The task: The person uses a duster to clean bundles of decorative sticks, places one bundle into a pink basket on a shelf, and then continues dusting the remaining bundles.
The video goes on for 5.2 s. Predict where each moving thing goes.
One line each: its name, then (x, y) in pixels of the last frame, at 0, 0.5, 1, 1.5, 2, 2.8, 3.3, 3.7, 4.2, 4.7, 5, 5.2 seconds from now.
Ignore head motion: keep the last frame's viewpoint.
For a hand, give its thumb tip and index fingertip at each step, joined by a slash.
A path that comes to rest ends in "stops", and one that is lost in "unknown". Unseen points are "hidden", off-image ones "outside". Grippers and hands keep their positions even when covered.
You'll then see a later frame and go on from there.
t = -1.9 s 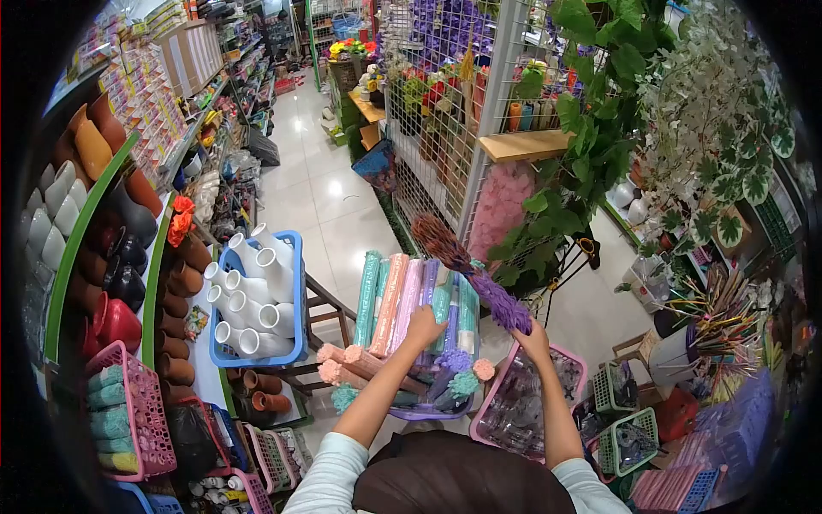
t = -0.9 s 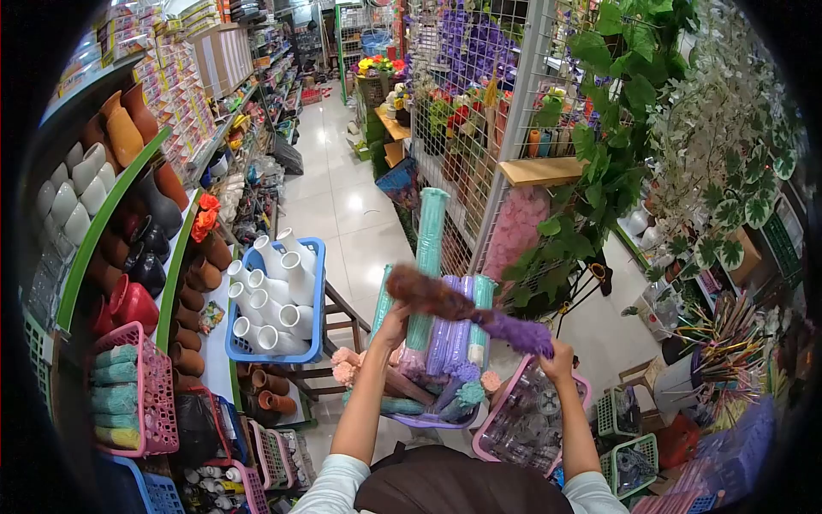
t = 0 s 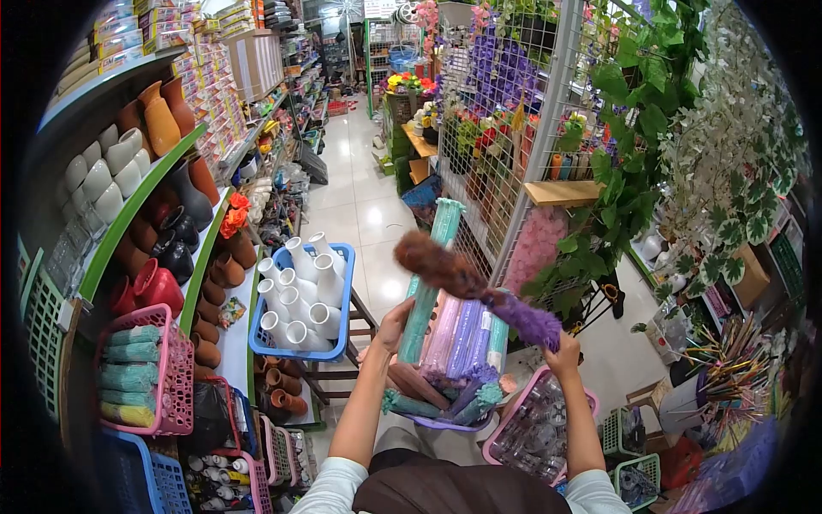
brown and purple duster: (482, 290) (478, 275) (437, 348) (443, 308) (465, 297) (425, 376) (442, 336) (472, 313) (453, 315) (454, 322) stops
teal stick bundle: (429, 280) (414, 284) (394, 278) (381, 299) (376, 331) (364, 330) (370, 338) (383, 351) (400, 349) (410, 358) (398, 351) (358, 344)
left hand: (410, 298)/(430, 298) (396, 296)/(413, 287) (378, 301)/(391, 287) (364, 304)/(386, 305) (365, 322)/(386, 324) (359, 337)/(378, 330) (355, 326)/(381, 326) (371, 332)/(398, 345) (399, 347)/(412, 349) (412, 355)/(419, 357) (398, 347)/(407, 341) (360, 341)/(367, 331)
right hand: (542, 343)/(548, 330) (530, 331)/(539, 318) (501, 374)/(507, 360) (499, 365)/(510, 353) (502, 379)/(516, 366) (487, 409)/(500, 391) (494, 398)/(505, 385) (503, 392)/(517, 379) (447, 373)/(460, 368) (444, 376)/(457, 362) (406, 382)/(410, 367) (366, 397)/(381, 365)

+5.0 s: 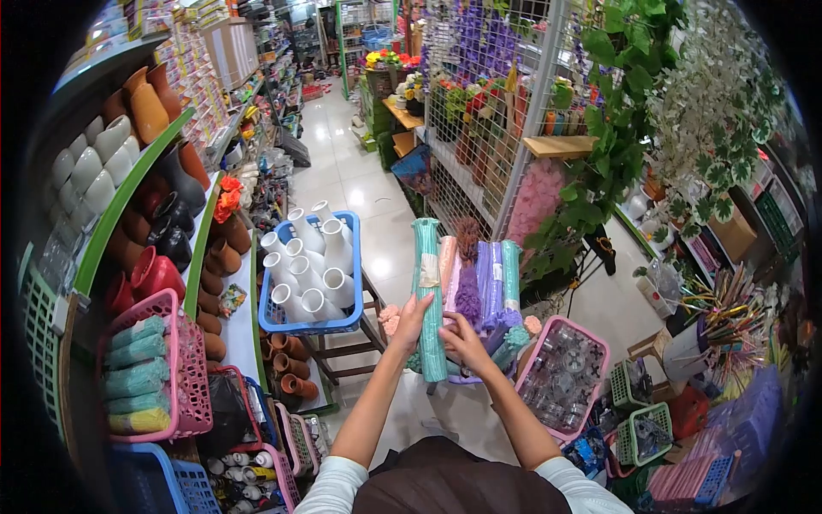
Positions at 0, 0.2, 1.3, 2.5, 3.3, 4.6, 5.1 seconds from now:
brown and purple duster: (467, 276) (467, 276) (467, 276) (467, 276) (467, 276) (480, 275) (497, 249)
teal stick bundle: (429, 299) (396, 291) (135, 394) (119, 425) (133, 422) stops
peach stick bundle: hidden hidden hidden hidden hidden (433, 335) (391, 270)
left hand: (429, 294)/(435, 290) (393, 289)/(397, 281) (141, 419)/(117, 411) (139, 435)/(121, 427) (326, 335)/(317, 319) (419, 313)/(418, 310) (359, 290)/(355, 295)
right hand: (441, 330)/(441, 317) (405, 349)/(416, 314) (148, 408)/(139, 388) (133, 430)/(116, 408) (340, 325)/(340, 305) (485, 340)/(485, 341) (515, 349)/(515, 354)

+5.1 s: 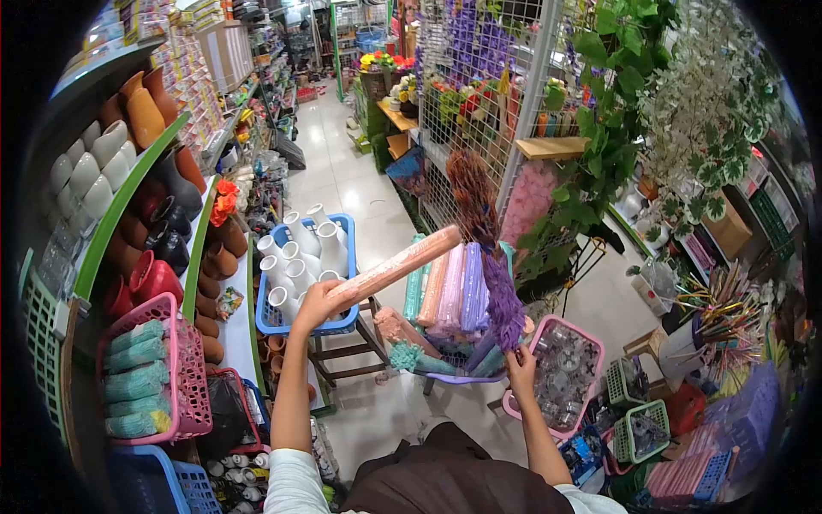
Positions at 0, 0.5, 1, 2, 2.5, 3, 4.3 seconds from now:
brown and purple duster: (489, 251) (384, 336) (410, 295) (409, 237) (429, 218) (413, 257) (403, 302)
peach stick bundle: (385, 272) (382, 233) (353, 225) (347, 260) (352, 276) (354, 273) (333, 277)
left hand: (354, 292)/(350, 297) (335, 296)/(351, 273) (341, 304)/(346, 273) (325, 302)/(352, 297) (329, 307)/(357, 302) (332, 302)/(359, 305) (322, 294)/(343, 291)
right hand: (508, 348)/(508, 353) (496, 366)/(503, 357) (519, 332)/(526, 325) (512, 306)/(522, 306) (520, 306)/(527, 304) (514, 317)/(522, 314) (506, 329)/(516, 326)

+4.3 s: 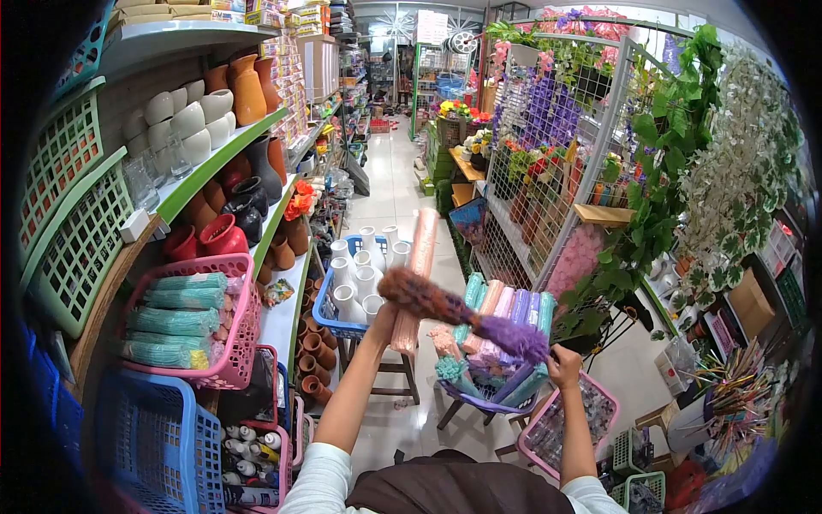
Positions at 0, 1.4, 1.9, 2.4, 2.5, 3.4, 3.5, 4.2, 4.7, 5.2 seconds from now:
brown and purple duster: (466, 316) (510, 290) (504, 310) (506, 317) (508, 315) (510, 322) stops
peach stick bundle: (415, 280) (451, 310) (476, 324) (481, 323) (479, 319) (281, 296) (242, 301) (149, 337) (143, 336) (160, 338)
left hand: (403, 291)/(420, 294) (437, 305)/(458, 318) (473, 324)/(480, 329) (481, 322)/(488, 326) (478, 318)/(485, 322) (294, 306)/(268, 292) (263, 313)/(224, 304) (187, 361)/(169, 350) (187, 362)/(169, 353) (236, 349)/(216, 335)
right hand: (546, 355)/(555, 353) (545, 363)/(548, 361) (512, 365)/(519, 356) (501, 362)/(511, 356) (498, 350)/(506, 342) (331, 330)/(321, 309) (293, 323)/(283, 306) (167, 341)/(162, 330) (166, 344)/(158, 331) (238, 343)/(229, 322)

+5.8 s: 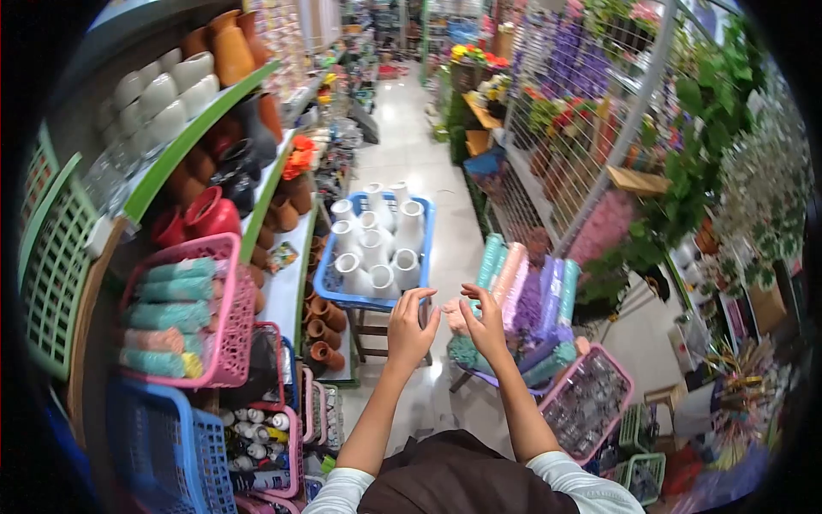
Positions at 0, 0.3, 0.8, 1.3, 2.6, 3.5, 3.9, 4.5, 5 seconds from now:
brown and purple duster: (530, 289) (530, 289) (529, 284) (530, 283) (532, 294) (553, 237) (546, 256) (528, 263) (512, 318)
peach stick bundle: (506, 275) (506, 275) (504, 278) (511, 274) (516, 210) (522, 237) (516, 248) (494, 249) (486, 242)
left hand: (437, 309)/(432, 294) (491, 307)/(487, 295) (497, 307)/(491, 291) (514, 303)/(490, 287) (502, 248)/(516, 243) (506, 254)/(525, 253) (505, 266)/(517, 261) (479, 250)/(504, 255) (472, 258)/(500, 261)
right hand: (464, 304)/(467, 288) (517, 318)/(532, 305) (519, 333)/(537, 326) (523, 334)/(536, 329) (624, 335)/(628, 330) (629, 315)/(632, 306) (627, 322)/(629, 311) (608, 327)/(611, 319) (602, 352)/(605, 346)

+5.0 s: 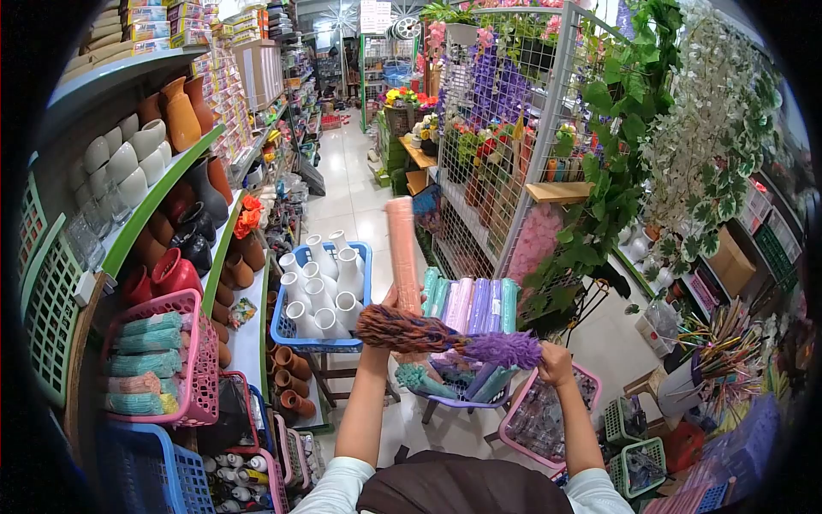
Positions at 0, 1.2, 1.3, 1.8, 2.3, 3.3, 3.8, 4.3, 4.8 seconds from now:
brown and purple duster: (450, 339) (456, 335) (464, 317) (458, 327) (465, 283) (469, 313) (469, 313) (469, 313) hidden
peach stick bundle: (405, 274) (421, 287) (429, 291) (426, 296) (436, 311) (430, 317) (292, 334) (179, 359) (128, 365)
left hand: (392, 289)/(417, 289) (408, 289)/(427, 282) (419, 287)/(435, 282) (414, 285)/(437, 286) (424, 302)/(442, 306) (413, 304)/(436, 311) (283, 336)/(289, 321) (198, 372)/(167, 362) (166, 395)/(142, 378)
right hand: (538, 354)/(539, 349) (540, 361)/(542, 356) (542, 356)/(544, 351) (534, 369)/(535, 365) (482, 352)/(487, 343) (440, 347)/(437, 339) (323, 379)/(323, 352) (221, 374)/(213, 353) (145, 365)/(138, 344)

